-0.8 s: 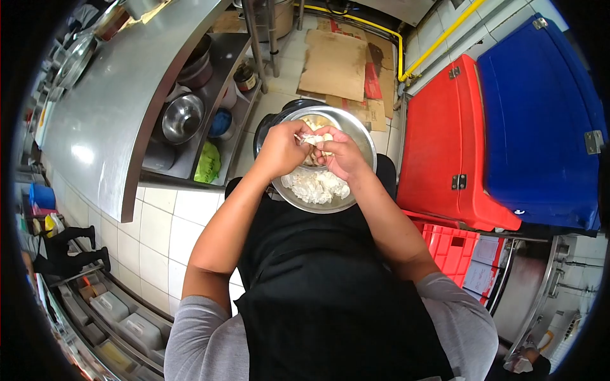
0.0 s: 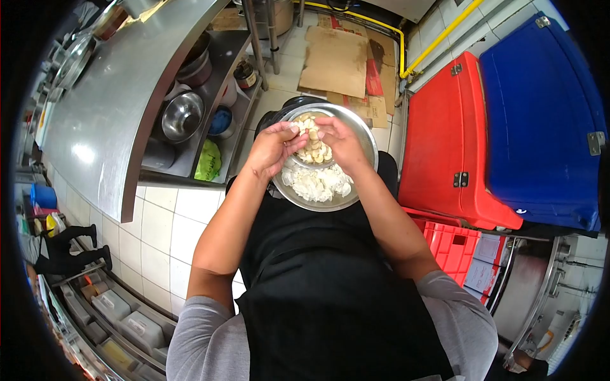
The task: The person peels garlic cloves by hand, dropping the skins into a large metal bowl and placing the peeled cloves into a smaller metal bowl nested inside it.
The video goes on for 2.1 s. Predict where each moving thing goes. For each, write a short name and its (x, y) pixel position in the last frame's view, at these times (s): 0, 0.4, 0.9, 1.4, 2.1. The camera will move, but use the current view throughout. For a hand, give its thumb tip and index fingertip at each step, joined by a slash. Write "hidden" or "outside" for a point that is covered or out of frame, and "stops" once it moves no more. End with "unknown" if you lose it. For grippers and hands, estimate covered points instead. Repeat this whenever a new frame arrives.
left hand: (296, 128)/(299, 126) (298, 133)/(302, 134) (300, 179)/(302, 176) (287, 167)/(288, 148) (314, 175)/(299, 164)
right hand: (316, 133)/(316, 121) (309, 141)/(312, 136) (323, 182)/(320, 175) (344, 169)/(344, 158) (332, 147)/(324, 131)

